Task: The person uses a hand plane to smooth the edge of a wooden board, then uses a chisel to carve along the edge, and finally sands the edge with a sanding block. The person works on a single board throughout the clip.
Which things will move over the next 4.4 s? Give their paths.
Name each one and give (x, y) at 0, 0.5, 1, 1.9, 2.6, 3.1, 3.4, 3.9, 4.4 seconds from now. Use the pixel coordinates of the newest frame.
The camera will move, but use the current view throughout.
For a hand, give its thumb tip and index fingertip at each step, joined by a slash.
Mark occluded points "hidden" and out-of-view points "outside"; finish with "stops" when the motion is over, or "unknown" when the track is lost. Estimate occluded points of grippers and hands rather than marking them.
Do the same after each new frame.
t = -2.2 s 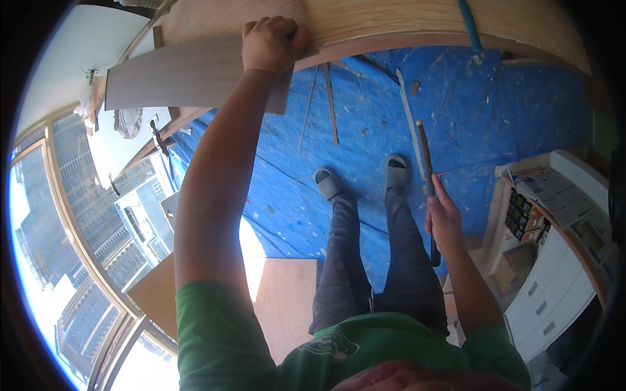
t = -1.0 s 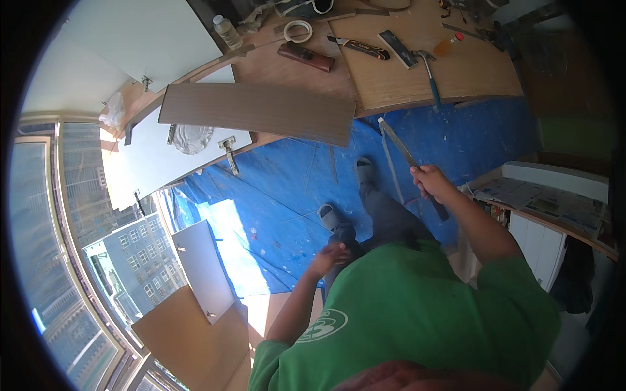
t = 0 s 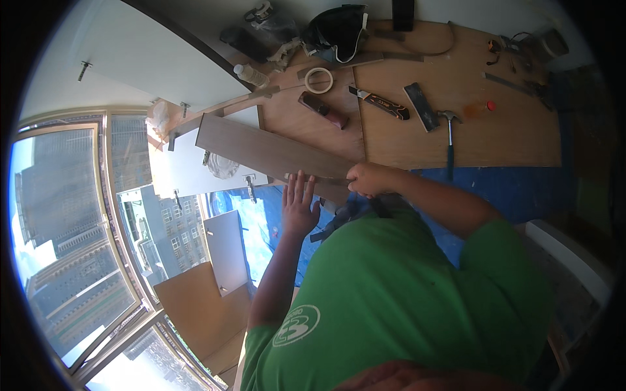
long wood-grain board: (274, 156) (277, 156) (277, 156) (277, 156) (279, 160) (273, 161) (271, 167) (281, 168) (286, 169)
long metal file with black handle: (340, 182) (384, 95) (377, 88) (377, 80) (377, 80) hidden hidden hidden hidden
wooden sanding block with black sandpaper: (422, 107) (422, 107) (422, 107) (416, 107) (428, 130) (403, 239) (391, 261) (381, 259) (357, 216)
left hand: (316, 202)/(306, 178) (297, 286)/(291, 286) (305, 285)/(297, 280) (303, 265)/(300, 266) (311, 195)/(312, 197) (322, 190)/(324, 184) (313, 198)/(318, 191) (302, 198)/(304, 200) (306, 153)/(304, 133)
right hand: (350, 188)/(358, 192) (396, 108)/(397, 103) (390, 92)/(386, 83) (413, 105)/(423, 93) (419, 129)/(430, 122) (399, 238)/(413, 230) (387, 260)/(401, 253) (385, 255)/(386, 244) (351, 220)/(361, 205)

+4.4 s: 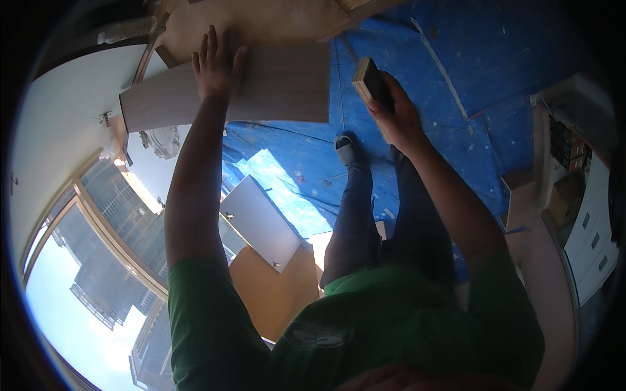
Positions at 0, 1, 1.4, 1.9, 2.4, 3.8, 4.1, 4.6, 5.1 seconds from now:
long wood-grain board: (235, 88) (245, 87) (248, 88) (247, 87) (243, 85) hidden hidden (238, 89) (237, 91)
wooden sanding block with black sandpaper: (374, 90) (335, 124) (333, 129) (333, 117) (349, 139) (330, 44) (330, 80) (337, 134) (334, 59)
right hand: (367, 104)/(372, 75) (327, 139)/(342, 101) (321, 144)/(339, 106) (322, 134)/(342, 97) (336, 159)/(356, 123) (313, 74)/(339, 32) (316, 109)/(334, 62) (329, 162)/(341, 110) (314, 82)/(332, 51)

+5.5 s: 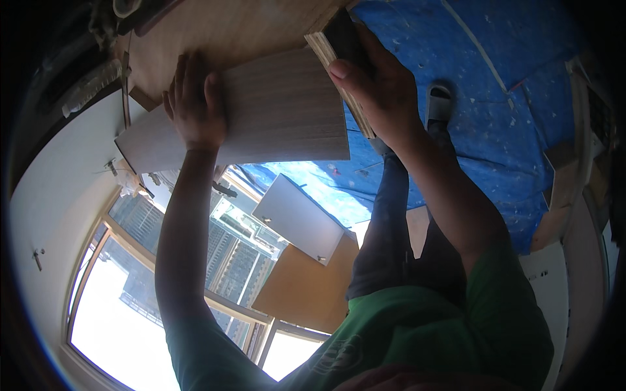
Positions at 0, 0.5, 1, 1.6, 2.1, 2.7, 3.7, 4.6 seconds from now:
long wood-grain board: (235, 115) (234, 117) (236, 117) (236, 115) (236, 117) (238, 114) (237, 130) (232, 131)
wooden sanding block with black sandpaper: (340, 63) (354, 116) (345, 86) (380, 72) (409, 74) (417, 102) (394, 89) (349, 73)
left hand: (212, 75)/(194, 51) (216, 77)/(193, 54) (221, 75)/(196, 52) (221, 74)/(195, 52) (219, 75)/(194, 53) (233, 74)/(220, 54) (203, 74)/(181, 54) (214, 76)/(186, 53)
right hand: (321, 96)/(342, 41) (334, 133)/(357, 71) (332, 120)/(350, 56) (349, 41)/(353, 31) (367, 35)/(372, 47) (406, 67)/(393, 68) (403, 92)/(375, 60) (356, 92)/(347, 57)

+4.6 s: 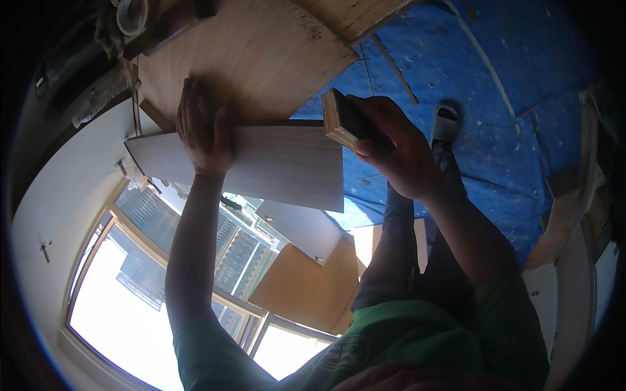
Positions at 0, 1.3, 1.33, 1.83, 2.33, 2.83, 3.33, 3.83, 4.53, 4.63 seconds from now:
wooden sanding block with black sandpaper: (350, 123) (353, 107) (355, 107) (349, 119) (375, 133) (379, 124) (372, 154) (360, 118) (342, 112) (344, 148)
right hand: (354, 148)/(351, 103) (360, 136)/(353, 102) (361, 132)/(355, 97) (347, 155)/(346, 98) (363, 125)/(367, 89) (352, 119)/(354, 106) (363, 145)/(360, 107) (357, 141)/(358, 89) (333, 152)/(341, 99) (337, 182)/(346, 136)

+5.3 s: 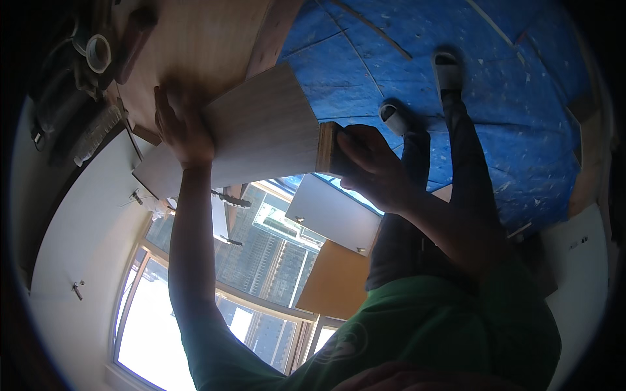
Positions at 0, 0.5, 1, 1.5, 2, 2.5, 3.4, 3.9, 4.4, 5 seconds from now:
long wood-grain board: (231, 139) (228, 146) (227, 145) (227, 148) (227, 148) (228, 146) (251, 142) (241, 144) (242, 140) (247, 140)
wooden sanding block with black sandpaper: (338, 151) (321, 132) (299, 99) (281, 67) (272, 66) (291, 76) (437, 120) (373, 99) (328, 129) (338, 167)
left hand: (184, 95)/(159, 86) (184, 99)/(158, 89) (183, 101)/(160, 88) (184, 101)/(159, 89) (185, 102)/(161, 87) (186, 101)/(160, 88) (263, 39)/(259, 56) (254, 97)/(205, 59) (234, 91)/(192, 59) (238, 93)/(195, 59)
right hand: (332, 177)/(325, 128) (319, 164)/(309, 111) (295, 136)/(271, 87) (278, 114)/(250, 69) (275, 104)/(240, 73) (295, 121)/(259, 88) (439, 137)/(439, 98) (369, 99)/(357, 63) (315, 166)/(315, 101) (323, 193)/(321, 125)

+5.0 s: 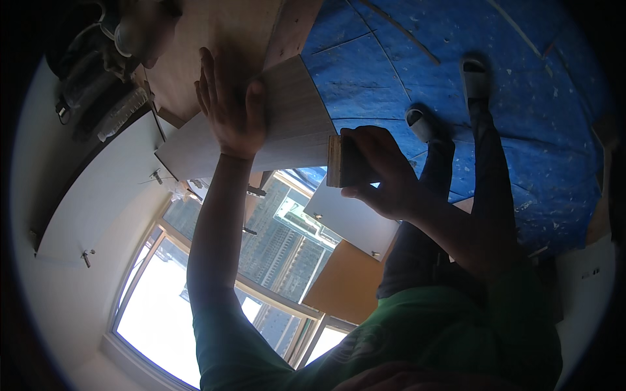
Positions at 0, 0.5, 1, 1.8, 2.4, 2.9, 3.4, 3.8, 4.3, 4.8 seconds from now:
long wood-grain board: (262, 129) (263, 128) (266, 126) (249, 124) (263, 137) (255, 118) (232, 104) (210, 124) (237, 134) (259, 124)
wooden sanding block with black sandpaper: (348, 162) (355, 170) (356, 168) (443, 161) (452, 154) (458, 152) (463, 150) (472, 150) (434, 133) (354, 133)
left hand: (255, 83)/(216, 49) (256, 83)/(216, 49) (262, 83)/(215, 50) (348, 177)/(350, 154) (291, 107)/(302, 72) (298, 84)/(248, 4) (366, 176)/(370, 122) (282, 47)/(255, 20) (275, 45)/(269, 42) (243, 52)/(206, 30)
right hand: (331, 187)/(334, 119) (336, 197)/(343, 132) (336, 192)/(347, 130) (435, 175)/(444, 146) (446, 168)/(456, 143) (455, 161)/(460, 138) (458, 159)/(463, 140) (465, 155)/(469, 135) (433, 147)/(437, 119) (335, 165)/(346, 101)

